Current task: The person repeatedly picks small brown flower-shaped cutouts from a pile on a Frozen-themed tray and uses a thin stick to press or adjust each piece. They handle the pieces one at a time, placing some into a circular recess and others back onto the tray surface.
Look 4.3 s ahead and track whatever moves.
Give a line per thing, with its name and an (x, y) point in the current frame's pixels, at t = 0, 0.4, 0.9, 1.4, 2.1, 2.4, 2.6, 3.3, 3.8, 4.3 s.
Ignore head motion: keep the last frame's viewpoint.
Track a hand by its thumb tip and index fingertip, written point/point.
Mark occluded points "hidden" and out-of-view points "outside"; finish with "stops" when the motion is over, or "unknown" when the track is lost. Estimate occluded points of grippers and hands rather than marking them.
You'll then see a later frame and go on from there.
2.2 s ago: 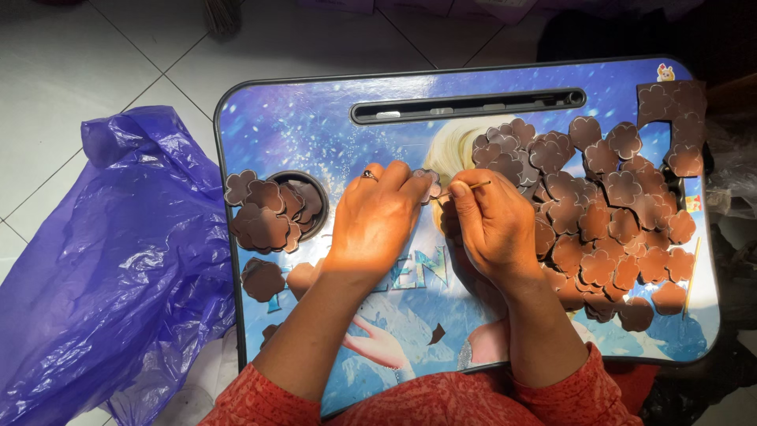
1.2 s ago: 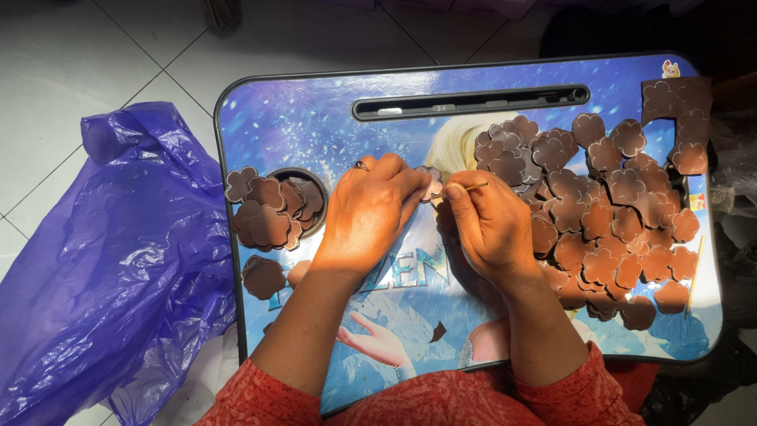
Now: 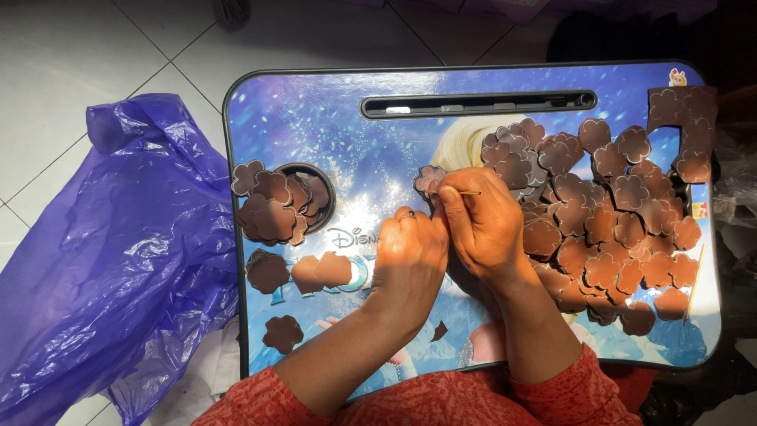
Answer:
thin wooden-coloured stick: (461, 193) (456, 198) (461, 192) (461, 191) (456, 175) (518, 162) (513, 170) hidden hidden hidden
small pinkish-brown flower template: (431, 181) (431, 182) (432, 182) (432, 181) (429, 181) (433, 180) (433, 181) (404, 155) (461, 187) (438, 189)
brown flower cutout: (271, 187) (271, 187) (271, 187) (271, 187) (271, 187) (271, 187) (271, 187) (271, 187) (271, 187) (290, 187)
left hand: (427, 241)/(421, 230) (428, 239)/(420, 234) (428, 235)/(422, 235) (427, 237)/(423, 239) (427, 236)/(424, 234) (443, 207)/(428, 191) (436, 196)/(426, 159) (401, 158)/(395, 152) (449, 187)/(451, 173) (307, 198)/(271, 175)
right hand: (444, 186)/(444, 187) (443, 193)/(442, 195) (444, 187)/(443, 189) (444, 185)/(444, 187) (438, 172)/(437, 173) (524, 147)/(502, 158) (520, 160)/(501, 168) (425, 194)/(442, 171) (464, 189)/(465, 173) (442, 195)/(443, 185)

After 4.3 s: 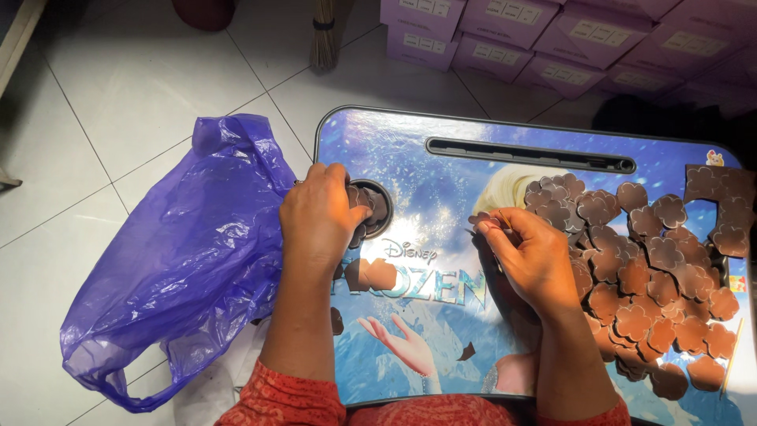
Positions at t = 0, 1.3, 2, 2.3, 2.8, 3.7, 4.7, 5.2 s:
thin wooden-coloured stick: hidden (545, 212) (547, 211) (527, 214) (526, 214) (526, 213) (511, 217) (511, 222)
small pinkish-brown flower template: (483, 221) (503, 201) (500, 199) (480, 212) (467, 218) stops
brown flower cutout: (356, 199) (460, 205) (464, 206) (470, 218) stops
left hand: (367, 211)/(342, 187) (449, 217)/(442, 188) (459, 228)/(449, 198) (450, 224)/(459, 194) (451, 221)/(453, 207) (456, 218)/(450, 214) (458, 229)/(469, 215) (469, 274)/(456, 249)
right hand: (485, 226)/(487, 219) (516, 207)/(515, 197) (513, 199)/(514, 192) (497, 210)/(495, 204) (484, 216)/(483, 207) (499, 213)/(495, 207) (491, 220)/(489, 213) (491, 216)/(483, 219)

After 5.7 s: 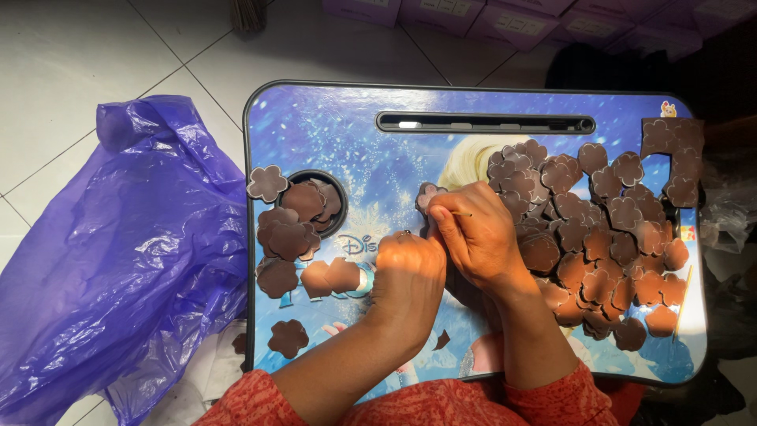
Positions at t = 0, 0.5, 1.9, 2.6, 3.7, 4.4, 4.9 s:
thin wooden-coloured stick: (455, 213) (457, 202) (471, 189) (468, 193) (476, 200) (465, 208) (466, 209)
left hand: (419, 265)/(418, 261) (420, 261)/(421, 250) (441, 249)/(425, 204) (434, 242)/(433, 196) (434, 211)/(441, 194) (432, 209)/(435, 199) (430, 209)/(431, 202)
right hand: (436, 208)/(434, 206) (435, 195)/(431, 198) (451, 179)/(451, 183) (455, 183)/(452, 185) (461, 194)/(462, 197) (451, 203)/(454, 205) (449, 206)/(450, 211)

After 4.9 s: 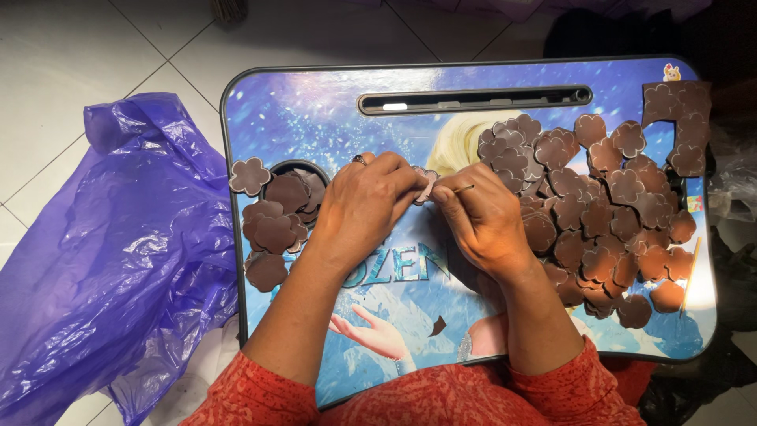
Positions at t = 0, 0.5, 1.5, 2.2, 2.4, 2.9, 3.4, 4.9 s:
thin wooden-coloured stick: (454, 192) (445, 193) hidden hidden hidden hidden (496, 167) (455, 192)
small pinkish-brown flower template: (423, 185) (421, 184) (400, 146) (442, 187) (445, 179) (447, 171) (455, 166) (419, 198)
brown flower cutout with white outline: (250, 176) (250, 176) (250, 176) (250, 176) (250, 176) (259, 158) (405, 188) (416, 197)
left hand: (419, 193)/(419, 186) (411, 189)/(419, 182) (397, 150)/(386, 141) (423, 185)/(410, 166) (327, 170)/(309, 159) (265, 158)/(248, 155) (401, 201)/(395, 180) (399, 205)/(400, 184)
right hand: (437, 190)/(438, 194) (425, 190)/(426, 191) (422, 196)/(437, 167) (450, 193)/(452, 177) (455, 188)/(461, 175) (460, 176)/(462, 164) (469, 170)/(471, 156) (431, 197)/(437, 194)

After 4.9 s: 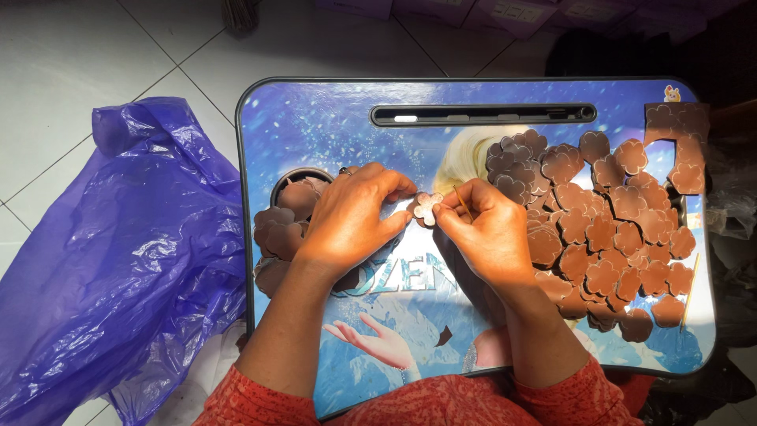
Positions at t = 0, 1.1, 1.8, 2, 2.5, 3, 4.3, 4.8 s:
left hand: (408, 215)/(409, 194) (409, 213)/(410, 197) (408, 208)/(410, 196) (406, 204)/(410, 196) (406, 204)/(411, 194) (406, 210)/(409, 195) (413, 212)/(408, 198) (407, 232)/(429, 200)
right hand: (438, 208)/(445, 205) (447, 212)/(452, 200) (437, 226)/(439, 194) (438, 227)/(439, 197) (435, 228)/(436, 197) (434, 227)/(435, 196) (447, 212)/(445, 200) (452, 201)/(451, 201)

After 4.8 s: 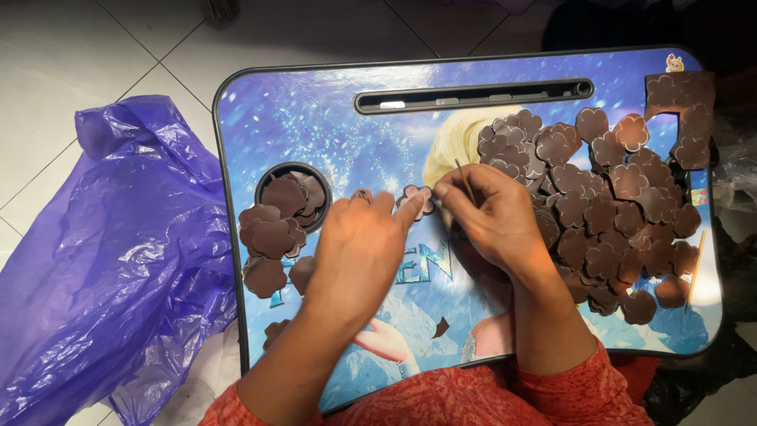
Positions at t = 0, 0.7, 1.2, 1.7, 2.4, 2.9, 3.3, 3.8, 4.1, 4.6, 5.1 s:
thin wooden-coloured stick: (465, 181) (446, 209) (445, 209) (445, 200) (454, 190) (457, 188) (449, 182) (452, 182) stops
left hand: (398, 224)/(419, 189) (399, 260)/(399, 259) (396, 263)/(397, 256) (404, 255)/(402, 242) (405, 247)/(412, 196) (407, 248)/(413, 189) (405, 267)/(403, 208) (403, 262)/(406, 202) (418, 251)/(412, 196) (415, 250)/(413, 192) (403, 241)/(416, 188)
right hand: (444, 189)/(444, 188) (424, 205)/(425, 205) (422, 207)/(422, 204) (422, 194)/(424, 194) (431, 183)/(432, 185) (435, 179)/(436, 182) (429, 176)/(428, 180) (436, 175)/(437, 179) (439, 176)/(440, 181) (441, 175)/(442, 180) (447, 176)/(448, 181)

